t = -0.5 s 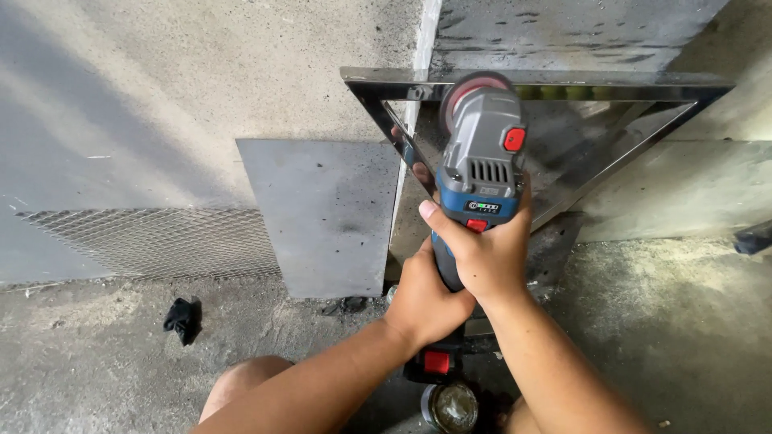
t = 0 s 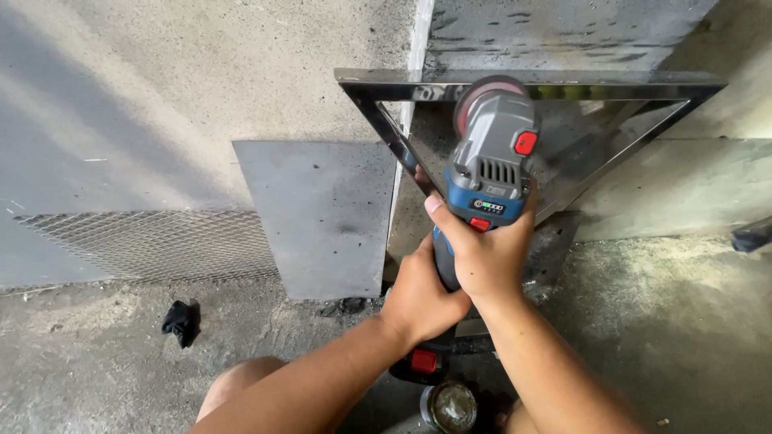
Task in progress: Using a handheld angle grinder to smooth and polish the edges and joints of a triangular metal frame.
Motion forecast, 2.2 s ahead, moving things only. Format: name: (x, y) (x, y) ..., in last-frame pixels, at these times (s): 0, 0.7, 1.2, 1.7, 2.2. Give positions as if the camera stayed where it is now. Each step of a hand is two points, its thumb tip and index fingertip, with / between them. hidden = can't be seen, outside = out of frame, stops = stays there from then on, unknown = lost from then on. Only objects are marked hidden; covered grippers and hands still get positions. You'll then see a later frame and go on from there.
blue and gray cordless angle grinder: (484, 207) (407, 210) (400, 223) (381, 215) (380, 214)
left hand: (480, 277)/(457, 249) (447, 271)/(436, 231) (446, 280)/(431, 242) (432, 270)/(430, 238) (430, 273)/(427, 244)
right hand: (437, 203)/(495, 168) (361, 221)/(404, 156) (359, 238)/(397, 158) (342, 230)/(384, 146) (338, 229)/(384, 147)

